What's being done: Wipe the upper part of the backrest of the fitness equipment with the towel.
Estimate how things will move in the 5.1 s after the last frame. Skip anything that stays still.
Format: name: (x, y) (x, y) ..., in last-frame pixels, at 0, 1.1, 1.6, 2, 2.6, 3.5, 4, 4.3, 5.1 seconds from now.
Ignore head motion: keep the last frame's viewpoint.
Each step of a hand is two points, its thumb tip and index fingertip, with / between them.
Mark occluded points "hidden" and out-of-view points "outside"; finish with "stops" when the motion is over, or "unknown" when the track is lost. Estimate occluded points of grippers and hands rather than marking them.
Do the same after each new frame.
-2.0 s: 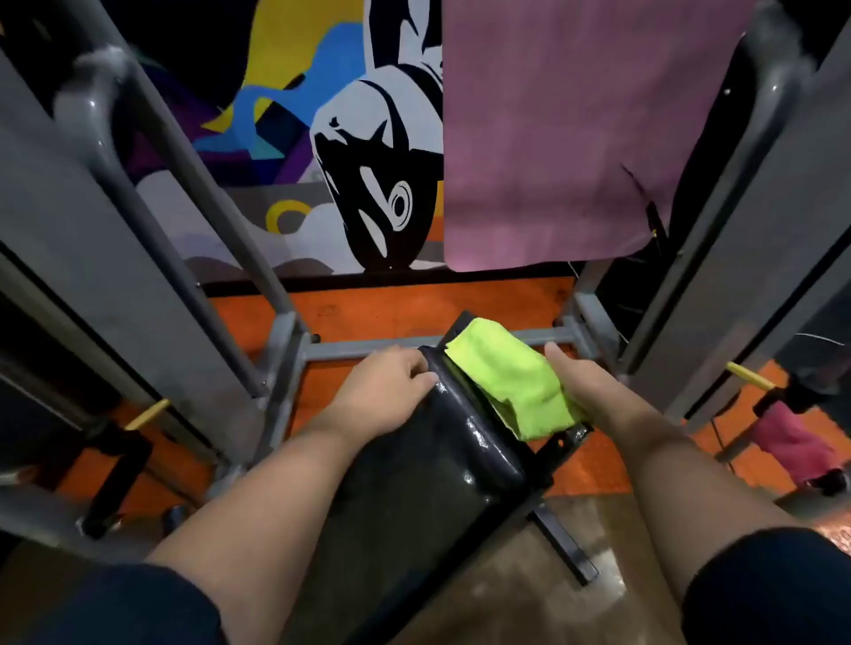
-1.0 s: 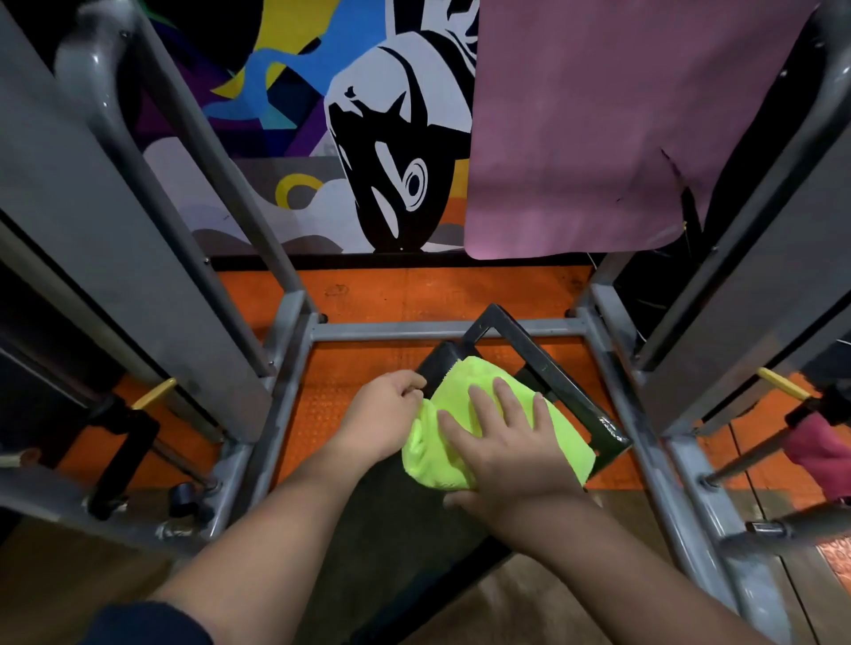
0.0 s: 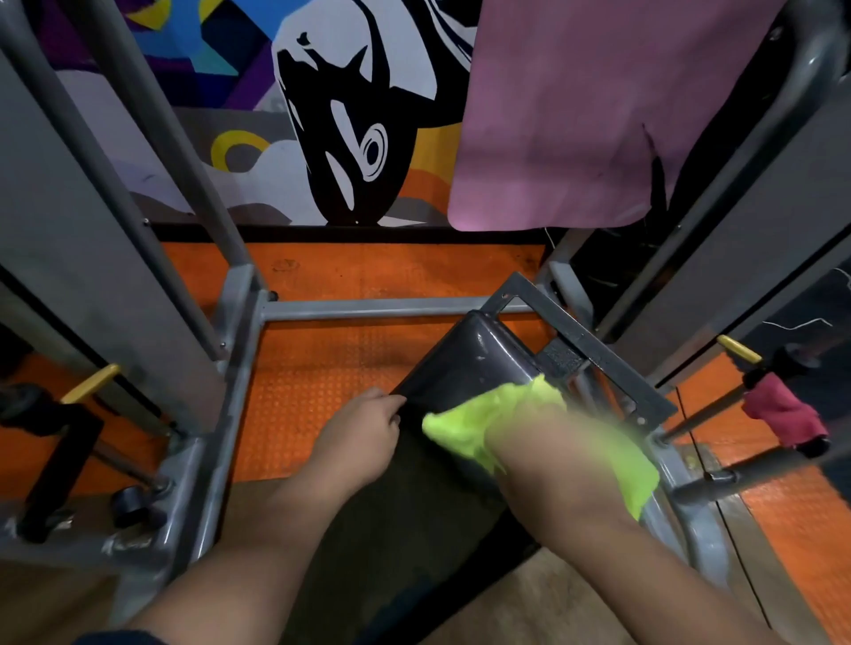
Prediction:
neon yellow-green towel: (548, 439) (524, 395) (498, 384) (478, 358) (464, 382) (462, 405) (447, 391) (442, 393) (437, 402)
left hand: (395, 410)/(407, 390) (392, 432)/(404, 389) (393, 436)/(411, 397) (389, 433)/(398, 412) (396, 434)/(401, 411) (345, 526)/(355, 507) (331, 509)/(341, 487) (340, 508)/(356, 488) (336, 516)/(351, 481)
right hand: (514, 474)/(513, 448) (485, 422)/(492, 397) (457, 407)/(457, 389) (438, 381)/(445, 369) (435, 395)/(448, 376) (423, 443)/(434, 391) (408, 426)/(418, 379) (408, 428)/(412, 384) (385, 443)/(409, 382)

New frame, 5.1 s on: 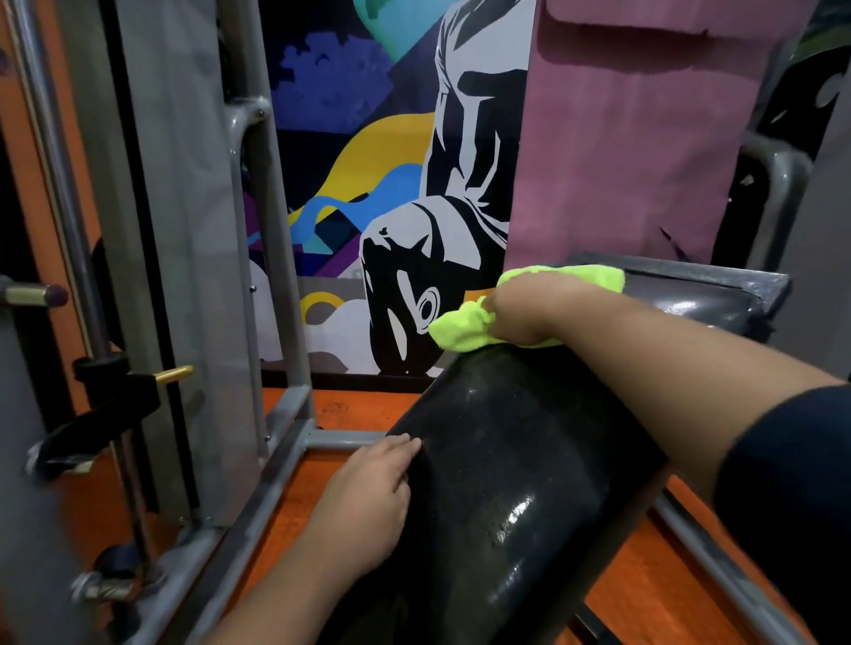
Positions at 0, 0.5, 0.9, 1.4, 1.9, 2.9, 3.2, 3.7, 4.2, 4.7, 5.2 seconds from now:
neon yellow-green towel: (521, 305) (516, 320) (525, 307) (540, 317) (545, 330) (567, 327) (571, 340) (596, 337) (618, 344) (631, 366) (639, 391)
left hand: (402, 461)/(422, 418) (428, 457)/(425, 423) (428, 457)/(421, 423) (427, 464)/(423, 428) (426, 462)/(422, 428) (425, 461)/(420, 428) (426, 462)/(421, 428) (426, 462)/(421, 430) (426, 463)/(419, 430) (428, 469)/(421, 431) (430, 468)/(420, 432)
right hand: (471, 318)/(488, 314) (474, 339)/(487, 330) (477, 324)/(494, 318) (514, 336)/(505, 328) (525, 353)/(512, 353) (540, 352)/(525, 347) (537, 363)/(522, 352) (553, 364)/(536, 350) (573, 375)/(560, 360) (601, 413)/(569, 383) (620, 448)/(580, 401)

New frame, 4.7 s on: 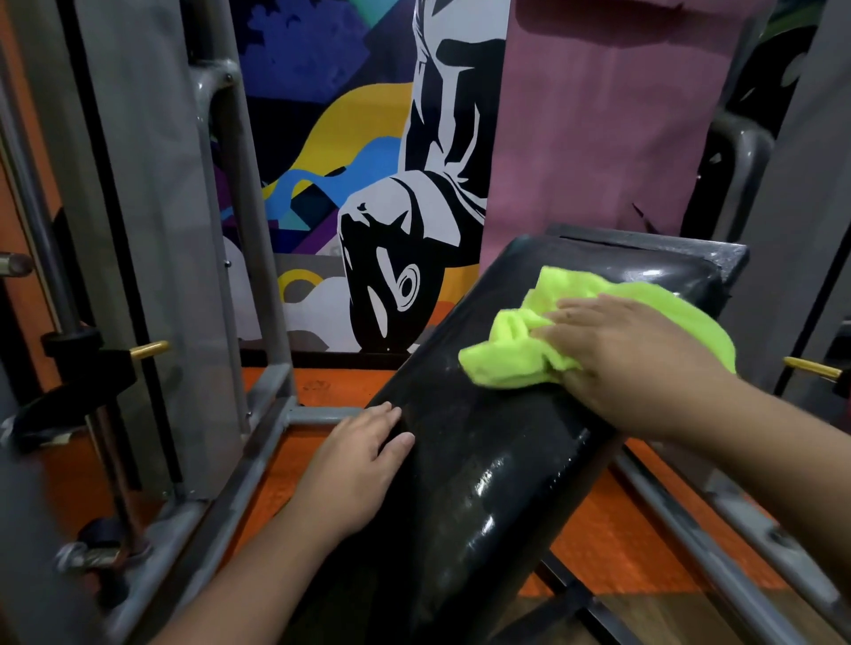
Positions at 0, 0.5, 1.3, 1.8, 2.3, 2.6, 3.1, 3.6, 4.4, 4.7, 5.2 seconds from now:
neon yellow-green towel: (594, 328) (601, 351) (591, 356) (593, 352) (596, 370) (587, 368) (571, 377) (544, 365) (518, 342) (506, 343) (497, 332)
right hand: (566, 371)/(538, 346) (582, 403)/(548, 362) (570, 410)/(536, 368) (570, 402)/(537, 363) (577, 420)/(537, 376) (566, 417)/(532, 379) (549, 421)/(520, 396) (500, 397)/(473, 372) (480, 368)/(461, 355) (475, 371)/(459, 363) (468, 358)/(462, 360)

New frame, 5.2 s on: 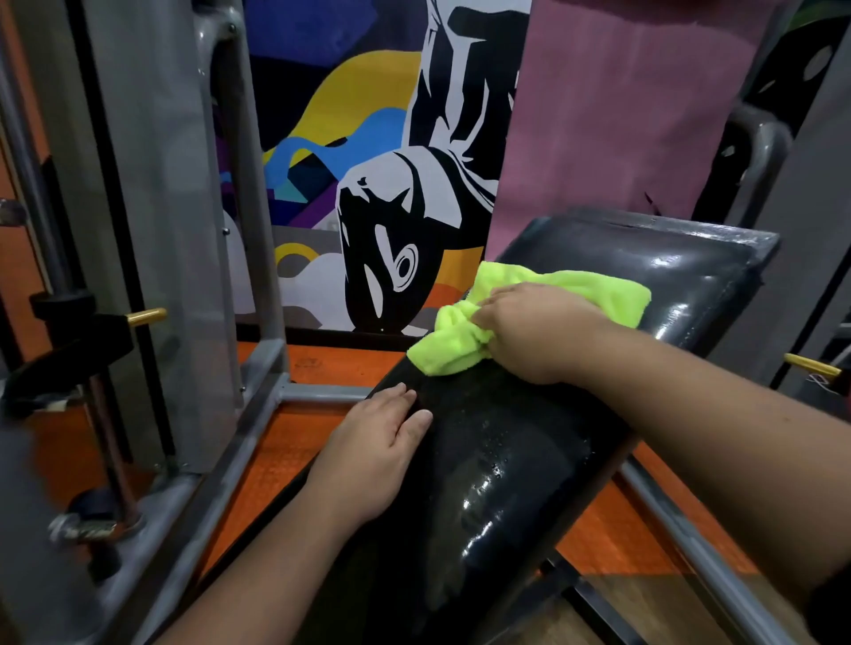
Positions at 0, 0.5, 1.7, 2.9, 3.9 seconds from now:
neon yellow-green towel: (527, 314) (519, 319) (477, 307) (458, 316) (480, 351)
left hand: (424, 410)/(416, 384) (427, 414)/(419, 385) (425, 412)/(417, 383) (428, 417)/(415, 383) (377, 432)/(378, 420)
right hand: (495, 339)/(487, 341) (493, 341)/(485, 345) (454, 321)/(445, 318) (435, 327)/(425, 328) (457, 370)/(446, 371)

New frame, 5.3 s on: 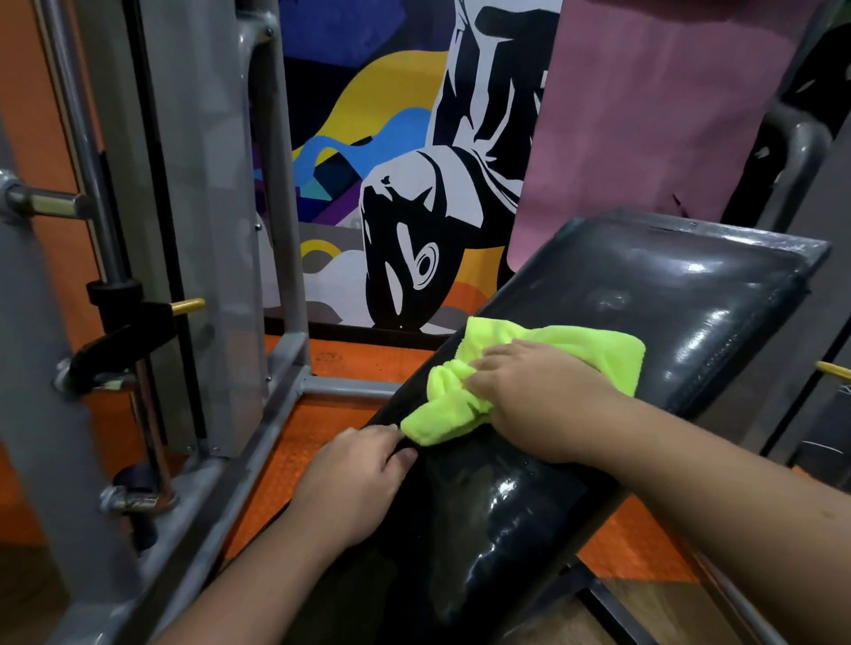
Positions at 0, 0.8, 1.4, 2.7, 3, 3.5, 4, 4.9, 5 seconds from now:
neon yellow-green towel: (524, 375) (538, 391) (551, 405) (554, 426) (551, 441) (556, 454) (555, 498) (529, 474) (521, 448)
left hand: (412, 442)/(412, 430) (408, 445)/(408, 417) (408, 448)/(407, 418) (409, 446)/(404, 420) (407, 447)/(403, 420) (406, 449)/(402, 420) (401, 452)/(401, 421) (375, 479)/(379, 442) (369, 480)/(373, 443)
right hand: (495, 397)/(471, 386) (500, 413)/(465, 388) (504, 429)/(466, 397) (536, 486)/(506, 453) (532, 506)/(501, 464) (541, 517)/(506, 464) (537, 564)/(496, 508) (513, 546)/(477, 498) (497, 508)/(472, 475)

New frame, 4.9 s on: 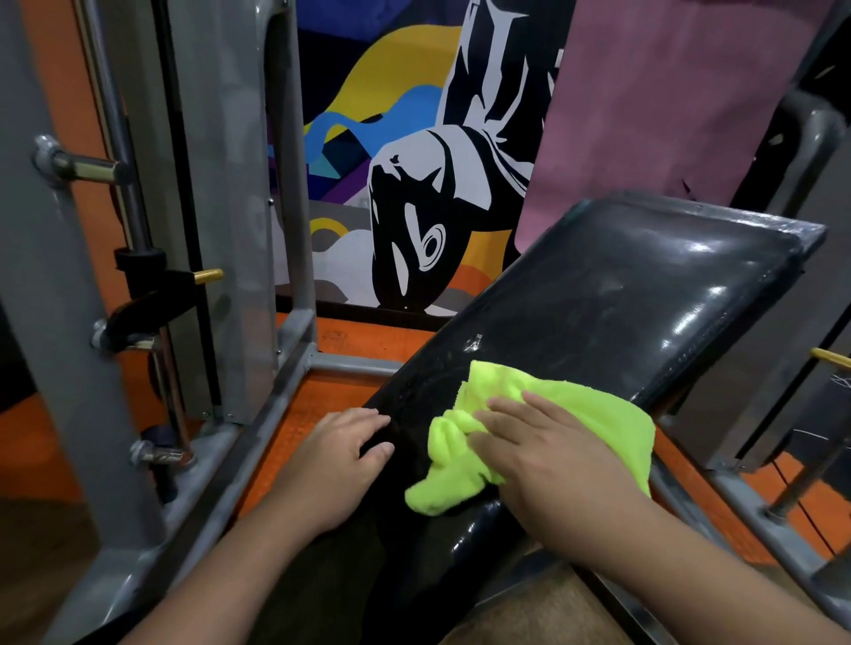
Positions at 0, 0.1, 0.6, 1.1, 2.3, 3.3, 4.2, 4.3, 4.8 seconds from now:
neon yellow-green towel: (532, 432) (526, 409) (516, 418) (505, 405) (520, 375) (484, 374) (473, 363) (462, 352) (455, 357)
left hand: (390, 434)/(393, 403) (385, 434)/(388, 403) (388, 456)/(383, 409) (385, 465)/(382, 414) (383, 465)/(381, 417) (392, 469)/(391, 429) stops
right hand: (515, 494)/(483, 453) (502, 461)/(479, 433) (487, 471)/(463, 440) (464, 432)/(436, 409) (484, 395)/(460, 386) (460, 399)/(436, 392) (453, 381)/(438, 383) (440, 373)/(426, 376) (433, 374)/(421, 376)

